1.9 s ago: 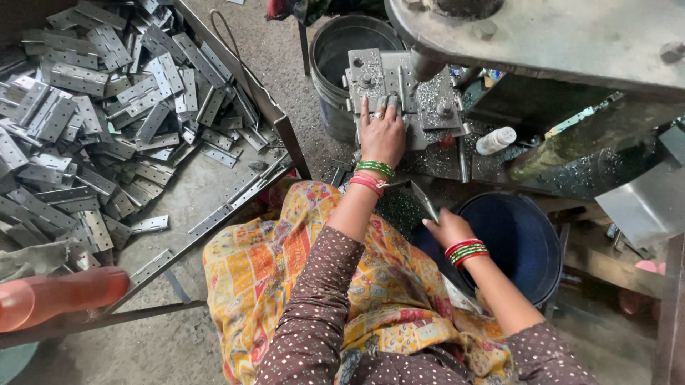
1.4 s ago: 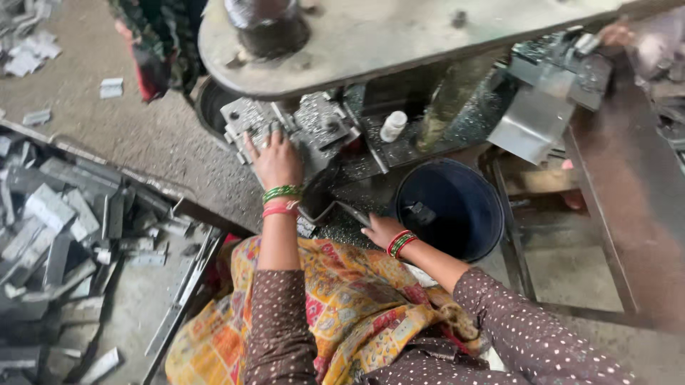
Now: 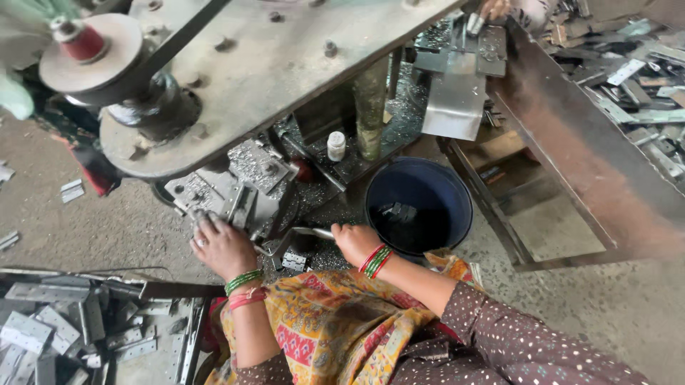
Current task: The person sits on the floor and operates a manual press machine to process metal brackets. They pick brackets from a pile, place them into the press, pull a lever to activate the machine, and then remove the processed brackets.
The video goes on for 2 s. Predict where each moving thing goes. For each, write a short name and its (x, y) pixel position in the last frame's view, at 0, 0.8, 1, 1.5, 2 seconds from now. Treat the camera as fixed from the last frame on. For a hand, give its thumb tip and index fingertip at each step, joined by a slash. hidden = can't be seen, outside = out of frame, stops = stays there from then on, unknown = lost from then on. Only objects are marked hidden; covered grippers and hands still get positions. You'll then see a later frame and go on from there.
steel hinge bracket with holes: (242, 205) (251, 195) stops
left hand: (231, 224)/(211, 211) (272, 213)/(259, 208) (272, 215)/(260, 212) (268, 213)/(256, 208) (266, 213)/(257, 211)

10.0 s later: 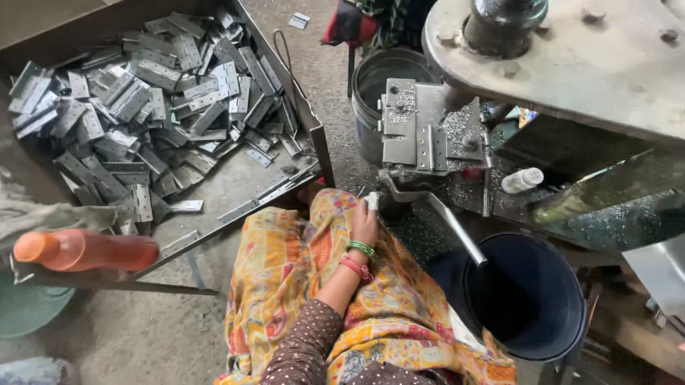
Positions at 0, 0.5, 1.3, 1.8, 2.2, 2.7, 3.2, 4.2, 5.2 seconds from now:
bent metal press lever: (455, 226) (455, 226) (418, 219) (429, 214) (430, 206) (433, 211) (426, 230) (425, 228) (426, 225)
steel hinge bracket with holes: (431, 148) (431, 148) (431, 148) (431, 148) (431, 148) (412, 134) (408, 133) (409, 113) (401, 116)
left hand: (364, 200)/(364, 196) (367, 196)/(371, 194) (353, 204)/(356, 205) (359, 201)/(363, 198) (394, 201)/(386, 176) (412, 154)/(406, 143) (410, 155)/(405, 139) (407, 140)/(403, 128) (382, 188)/(385, 166)

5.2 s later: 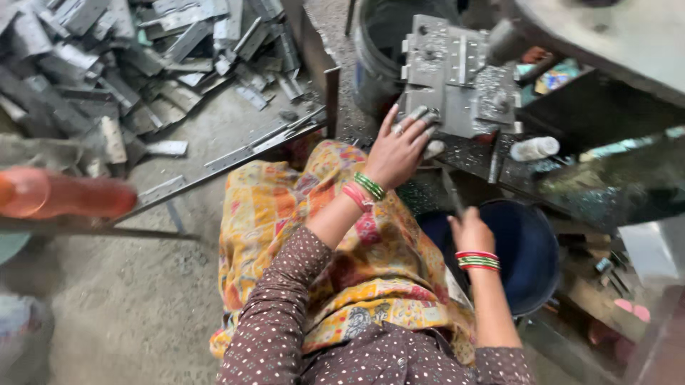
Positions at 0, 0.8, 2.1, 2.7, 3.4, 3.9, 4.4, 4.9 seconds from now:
bent metal press lever: (453, 197) (467, 186) (456, 205) (438, 202) (443, 194) (449, 197) (430, 207) (433, 204)
steel hinge bracket with holes: hidden hidden (326, 147) (395, 136) (456, 125) (458, 106) (457, 104) (460, 96)
left hand: (423, 152)/(432, 128) (248, 62)/(238, 40) (329, 159)/(335, 143) (402, 174)/(407, 164) (448, 160)/(457, 145) (449, 130)/(443, 121) (447, 131)/(443, 120) (450, 121)/(452, 108)
right hand: (451, 216)/(468, 219) (468, 210)/(485, 210) (454, 231)/(474, 227) (449, 221)/(450, 221) (455, 212)/(458, 213) (450, 220)/(462, 217) (429, 220)/(439, 220) (433, 222)/(444, 218)

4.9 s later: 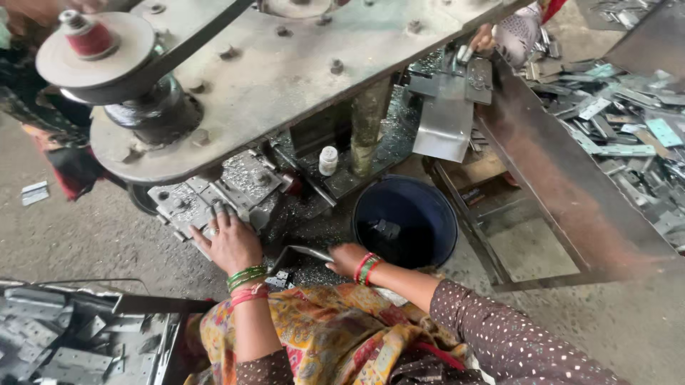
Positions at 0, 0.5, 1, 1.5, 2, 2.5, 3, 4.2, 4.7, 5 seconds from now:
bent metal press lever: (317, 253) (310, 247) (310, 253) (315, 253) (316, 256) (300, 251) stops
steel hinge bracket with holes: (225, 200) (224, 199) (214, 203) (214, 195) (214, 195) (218, 199) (211, 200) stops
left hand: (240, 219)/(231, 210) (244, 223)/(235, 214) (233, 222)/(226, 215) (229, 217)/(223, 207) (229, 217)/(219, 206) (227, 217)/(219, 206) (219, 215)/(211, 201) stops
right hand: (330, 265)/(335, 251) (326, 263)/(335, 256) (322, 264)/(331, 257) (326, 267)/(335, 258) (328, 267)/(334, 252) (312, 267)/(323, 254) (311, 267)/(322, 256) (313, 267)/(324, 257) stops

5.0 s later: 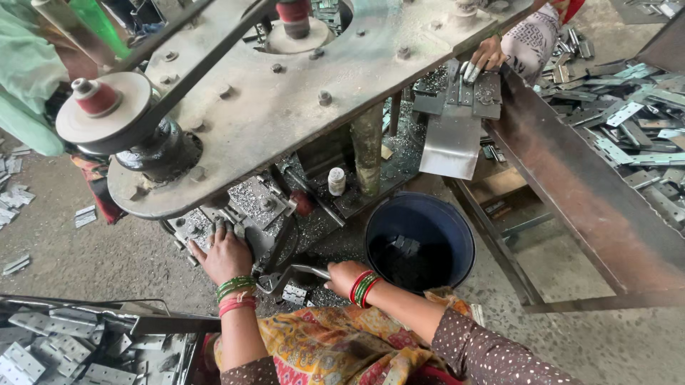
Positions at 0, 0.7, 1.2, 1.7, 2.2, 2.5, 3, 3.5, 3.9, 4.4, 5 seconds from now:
bent metal press lever: (315, 271) (322, 266) (335, 269) (319, 257) (318, 260) (326, 248) (317, 264) (315, 265) (317, 266) (327, 259) (336, 262)
steel hinge bracket with holes: (225, 218) (225, 212) (228, 206) (253, 227) (230, 246) (251, 223) (232, 245) (251, 237) (243, 231) (250, 222) (245, 220)
left hand: (236, 235)/(228, 225) (237, 229)/(232, 221) (237, 227)/(235, 220) (272, 252)/(262, 243) (238, 259)/(236, 257) (259, 236)/(253, 226) (235, 267)/(215, 253) (269, 255)/(251, 247) (267, 241)/(244, 229) (264, 233)/(248, 227) (265, 236)/(252, 233)
right hand: (328, 286)/(338, 277) (331, 280)/(345, 269) (341, 280)/(351, 269) (328, 263)/(336, 251) (330, 270)/(338, 261) (337, 262)/(346, 255) (324, 273)/(335, 266) (326, 271)/(337, 264) (331, 275)/(343, 264) (335, 272)/(351, 260) (342, 277)/(355, 266)

